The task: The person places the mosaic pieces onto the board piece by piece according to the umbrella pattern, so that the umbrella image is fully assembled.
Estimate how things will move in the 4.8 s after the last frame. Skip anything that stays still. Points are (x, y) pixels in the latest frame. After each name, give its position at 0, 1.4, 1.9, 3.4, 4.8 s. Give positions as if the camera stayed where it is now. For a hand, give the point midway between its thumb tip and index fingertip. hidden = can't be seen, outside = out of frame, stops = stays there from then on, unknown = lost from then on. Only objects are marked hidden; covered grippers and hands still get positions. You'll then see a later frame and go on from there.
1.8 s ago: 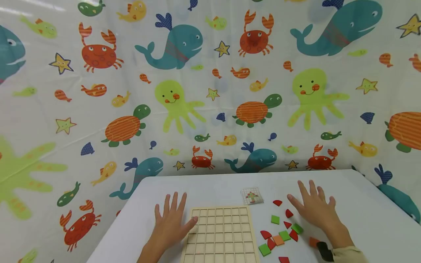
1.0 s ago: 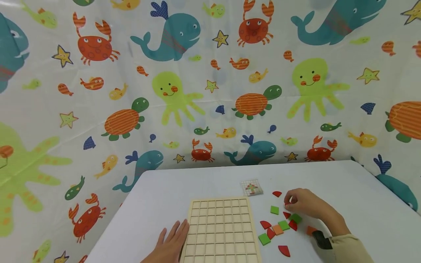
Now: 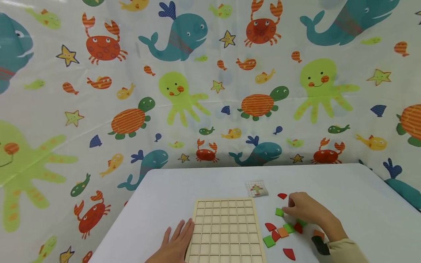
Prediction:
red triangle tile: hidden hidden (273, 217) (224, 205) (226, 210)
right hand: (280, 211) (265, 221) (269, 221) (221, 208) (221, 206)

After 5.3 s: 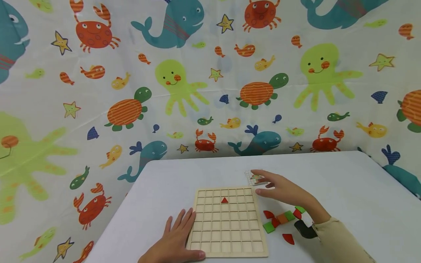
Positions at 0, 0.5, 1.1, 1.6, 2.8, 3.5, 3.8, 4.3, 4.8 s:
red quarter-circle tile: (291, 193) (291, 193) (291, 193) (292, 194) (273, 185) (235, 195) (224, 201) (219, 205) (219, 205)
right hand: (249, 182) (279, 170) (290, 193) (291, 195) (270, 189) (232, 198) (223, 204) (217, 206) (216, 207)

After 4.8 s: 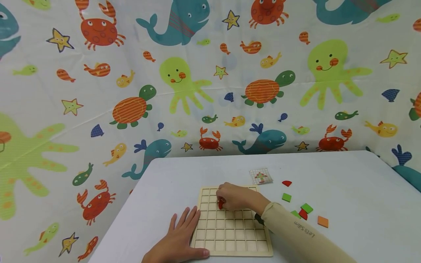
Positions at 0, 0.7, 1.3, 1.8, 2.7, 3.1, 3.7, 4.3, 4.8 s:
green square tile: (287, 197) (287, 197) (287, 197) (287, 197) (287, 197) (286, 197) (285, 197) (269, 191) (245, 182)
right hand: (218, 206) (217, 209) (222, 200) (249, 192) (281, 195) (282, 202) (283, 202) (266, 195) (243, 187)

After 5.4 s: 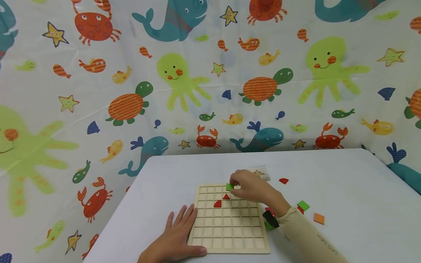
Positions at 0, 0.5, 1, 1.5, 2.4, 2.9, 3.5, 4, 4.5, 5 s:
green square tile: (230, 187) (226, 199) (225, 201) stops
right hand: (227, 192) (224, 203) (223, 204) (222, 205) (249, 188) (225, 203) (225, 205) (249, 186) (275, 181) (281, 184)

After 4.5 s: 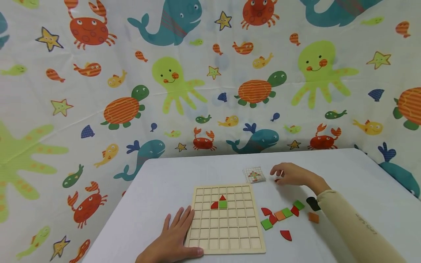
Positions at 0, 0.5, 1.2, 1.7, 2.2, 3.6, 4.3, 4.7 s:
red quarter-circle tile: (278, 180) (279, 180) (266, 180) (251, 188) (238, 197) (230, 202) stops
right hand: (270, 182) (276, 184) (261, 184) (247, 192) (233, 201) (225, 205) (232, 188) (251, 191)

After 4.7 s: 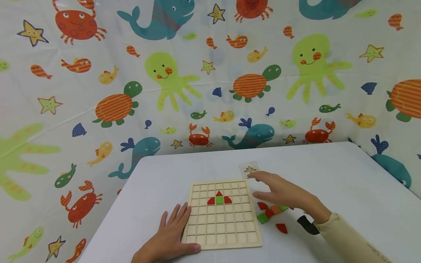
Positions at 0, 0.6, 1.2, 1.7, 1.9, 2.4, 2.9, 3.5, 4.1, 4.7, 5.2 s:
red quarter-circle tile: (282, 228) (282, 228) (282, 228) (282, 228) (280, 227) (276, 227) (254, 218) (215, 207) (204, 210) (203, 210) (201, 210)
right hand: (246, 186) (277, 197) (274, 220) (279, 231) (278, 231) (274, 230) (253, 222) (215, 211) (204, 214) (200, 216) (198, 212)

